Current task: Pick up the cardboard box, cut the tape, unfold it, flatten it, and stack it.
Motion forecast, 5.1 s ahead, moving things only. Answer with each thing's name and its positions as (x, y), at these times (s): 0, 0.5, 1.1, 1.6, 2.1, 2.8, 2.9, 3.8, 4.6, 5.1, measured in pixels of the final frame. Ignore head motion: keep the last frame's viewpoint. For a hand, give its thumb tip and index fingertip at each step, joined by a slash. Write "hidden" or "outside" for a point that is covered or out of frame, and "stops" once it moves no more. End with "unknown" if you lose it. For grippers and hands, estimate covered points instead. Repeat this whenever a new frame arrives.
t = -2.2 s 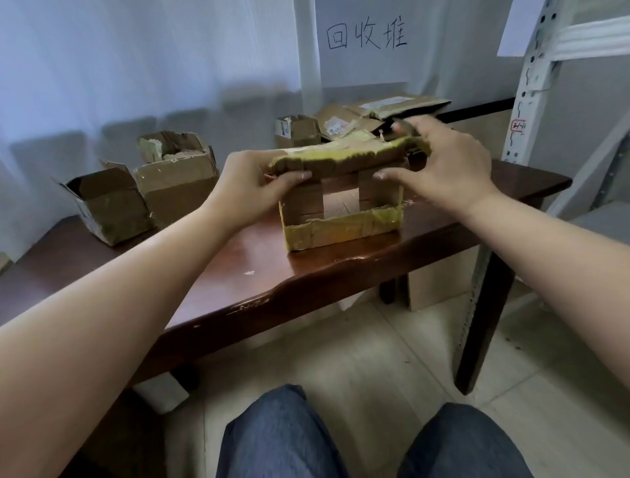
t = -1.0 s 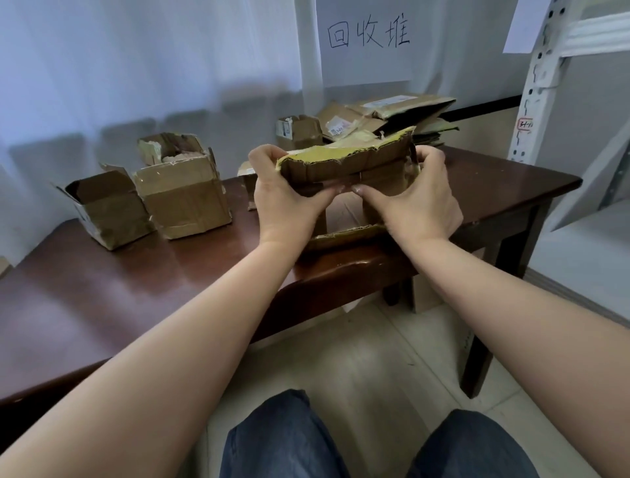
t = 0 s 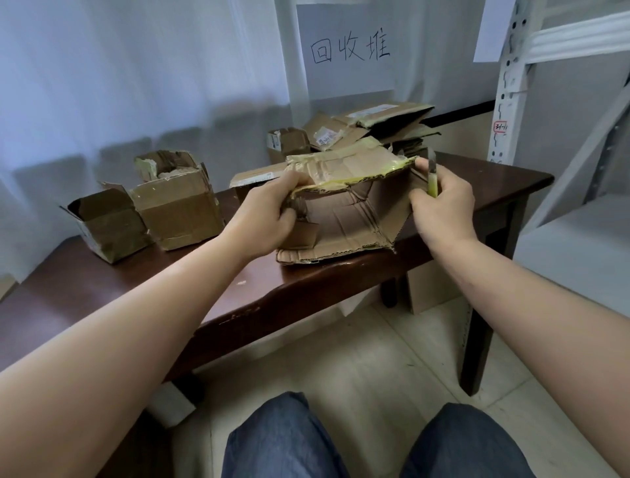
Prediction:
cardboard box with yellow tape: (349, 200) (363, 197) (356, 195) (361, 196) (363, 209) (350, 212) (350, 209) (354, 73) (368, 103) (361, 136)
yellow utility knife: (432, 175) (454, 184) (436, 180) (447, 184) (438, 178) (434, 201) (435, 198) (421, 59) (395, 91) (387, 128)
left hand: (284, 210)/(311, 182) (319, 205)/(292, 179) (319, 208)/(278, 195) (288, 228)/(292, 197) (325, 213)/(308, 235) (306, 219)/(271, 213) (308, 216)/(275, 202) (330, 95)/(316, 90) (372, 101)/(358, 91) (373, 135)/(361, 130)
right hand: (414, 190)/(408, 160) (430, 199)/(426, 171) (414, 197)/(408, 170) (426, 201)/(421, 172) (430, 171)/(421, 187) (415, 213)/(441, 221) (416, 211)/(439, 220) (415, 56)/(426, 49) (398, 92)/(391, 95) (384, 128)/(382, 132)

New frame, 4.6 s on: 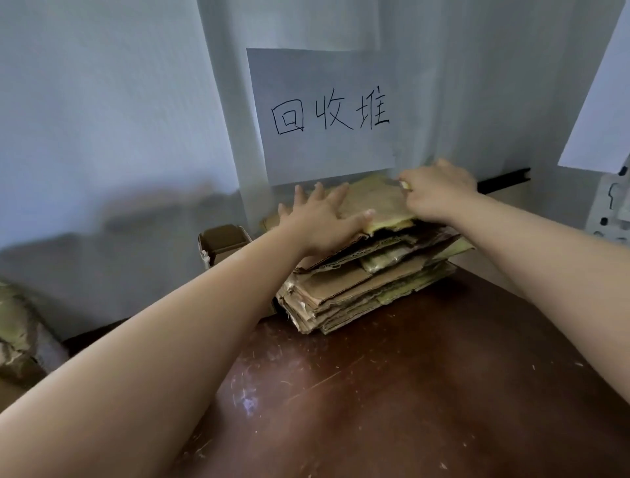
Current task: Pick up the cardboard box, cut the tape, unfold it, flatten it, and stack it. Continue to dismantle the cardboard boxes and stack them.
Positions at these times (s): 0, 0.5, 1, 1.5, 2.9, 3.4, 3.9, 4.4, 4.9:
cardboard box with yellow tape: (362, 205) (351, 244) (348, 251) (352, 241) (359, 218) stops
taped cardboard box marked 10: (25, 340) (25, 340) (25, 340) (25, 340) (25, 340) (25, 340) (7, 336) outside outside
yellow utility knife: (405, 184) (389, 229) (384, 236) (377, 239) (99, 362) (39, 415) outside (8, 386) outside
left hand: (370, 210)/(346, 182) (370, 257)/(350, 233) (370, 264)/(329, 233) (372, 267)/(331, 239) outside outside outside outside unknown
right hand: (410, 188)/(397, 188) (385, 231)/(381, 232) (393, 240)/(377, 227) (382, 243)/(368, 239) (77, 371)/(106, 382) (11, 418)/(45, 447) outside outside unknown

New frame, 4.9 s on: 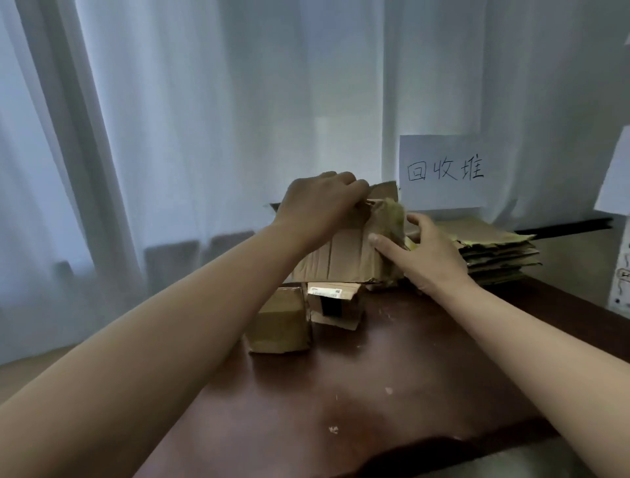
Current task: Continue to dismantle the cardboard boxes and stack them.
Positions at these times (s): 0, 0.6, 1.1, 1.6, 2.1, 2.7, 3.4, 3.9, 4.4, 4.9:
taped cardboard box marked 10: (345, 237) (400, 361) (402, 369) (429, 325) (438, 321) (440, 319) (431, 325) (423, 324) stops
yellow utility knife: (408, 241) (487, 294) (460, 295) (497, 341) (447, 363) (437, 360) (516, 347) (529, 350) (524, 345) (515, 350)
left hand: (349, 203)/(358, 192) (430, 317)/(443, 276) (400, 393)/(404, 349) (426, 324)/(434, 317) (409, 322)/(422, 323) (414, 331)/(418, 324) (413, 331)/(420, 325) (457, 329)/(447, 305) (450, 322)/(451, 311) (452, 323)/(452, 317)
right hand: (369, 233)/(401, 213) (470, 296)/(488, 318) (450, 296)/(463, 283) (486, 336)/(492, 330) (437, 365)/(444, 361) (427, 361)/(433, 360) (510, 348)/(517, 350) (525, 344)/(525, 342) (518, 342)/(517, 334) (511, 349)/(510, 339)

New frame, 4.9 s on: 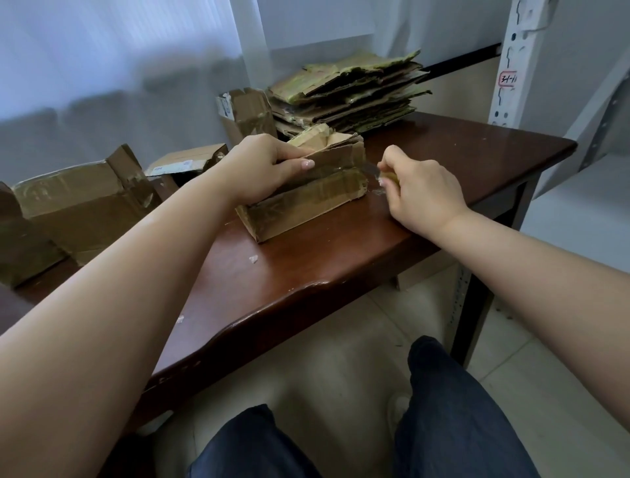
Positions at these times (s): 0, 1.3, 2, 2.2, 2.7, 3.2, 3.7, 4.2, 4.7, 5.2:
taped cardboard box marked 10: (305, 185) (306, 170) (310, 171) (310, 168) (318, 182) (311, 185) (305, 183) (316, 175) (311, 167) (314, 184)
yellow utility knife: (386, 175) (346, 193) (353, 207) (372, 197) (374, 149) (343, 153) (349, 174) (386, 143) (362, 169) (366, 206)
left hand: (312, 159)/(317, 154) (301, 171)/(308, 152) (307, 165)/(310, 156) (320, 161)/(313, 161) (311, 196)/(282, 173) (299, 169)/(277, 170) (281, 153)/(265, 174) (292, 159)/(290, 168) (282, 156)/(270, 131) (301, 206)/(276, 175)
right hand: (381, 174)/(381, 165) (343, 194)/(338, 186) (355, 205)/(349, 197) (368, 197)/(363, 194) (350, 170)/(364, 132) (344, 181)/(349, 133) (352, 183)/(349, 145) (376, 145)/(383, 106) (344, 174)/(358, 152) (352, 199)/(363, 206)

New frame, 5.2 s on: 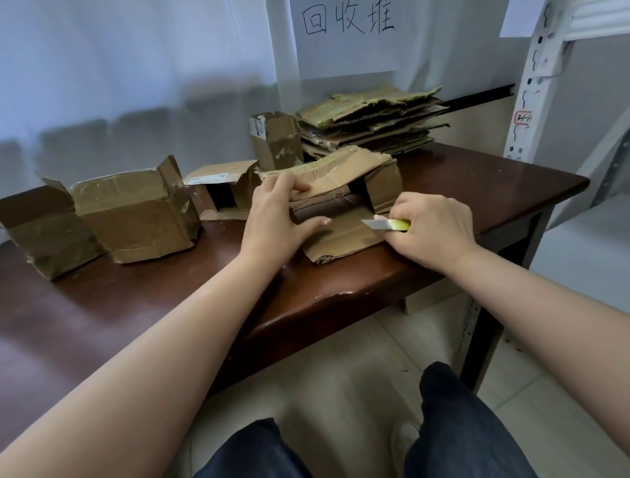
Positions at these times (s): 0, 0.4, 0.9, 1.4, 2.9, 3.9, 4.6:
taped cardboard box marked 10: (343, 202) (345, 201) (337, 194) (328, 197) (349, 204) (347, 223) (340, 223)
yellow utility knife: (390, 225) (388, 193) (380, 192) (396, 201) (452, 181) (366, 206) (361, 213)
left hand: (330, 221)/(308, 192) (296, 204)/(302, 184) (307, 219)/(288, 167) (281, 203)/(263, 165) (283, 239)/(311, 174) (339, 215)/(327, 192) (343, 215)/(332, 195)
right hand: (378, 218)/(386, 225) (369, 191)/(406, 170) (371, 196)/(403, 158) (383, 202)/(382, 188) (440, 185)/(438, 161) (354, 206)/(353, 186) (353, 209)/(345, 192)

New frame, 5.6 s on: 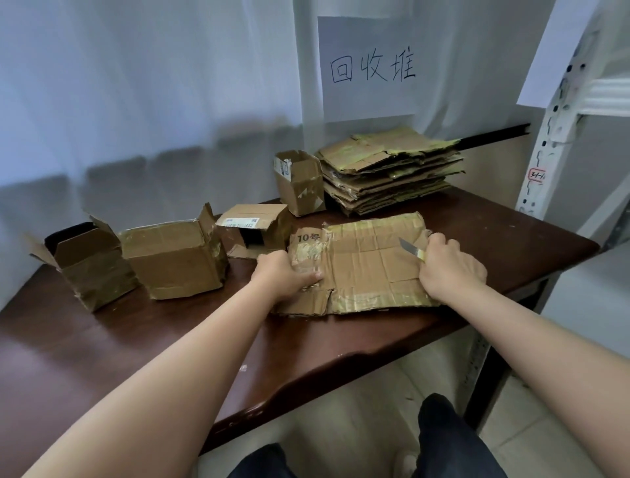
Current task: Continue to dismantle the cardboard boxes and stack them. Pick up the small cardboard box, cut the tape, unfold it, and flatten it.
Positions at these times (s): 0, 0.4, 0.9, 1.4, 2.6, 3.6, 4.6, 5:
taped cardboard box marked 10: (356, 266) (377, 244) (392, 146) (376, 130) (380, 149) (379, 143) stops
plain brown open cardboard box: (174, 256) (174, 256) (174, 256) (174, 256) (174, 256) (174, 256) (222, 258) (238, 276)
yellow utility knife: (415, 250) (438, 230) (463, 131) (419, 121) (418, 136) (320, 172) (239, 213) (268, 204)
left hand: (324, 271)/(291, 271) (338, 240)/(306, 221) (347, 142)/(325, 130) (351, 129)/(333, 134) (381, 153)/(373, 143) (246, 197)/(247, 185) (193, 270)/(177, 250) (220, 270)/(210, 252)
right hand: (424, 258)/(435, 241) (444, 236)/(457, 222) (464, 133)/(473, 119) (429, 127)/(418, 121) (423, 138)/(416, 137) (318, 168)/(316, 164) (212, 212)/(214, 196) (260, 210)/(246, 225)

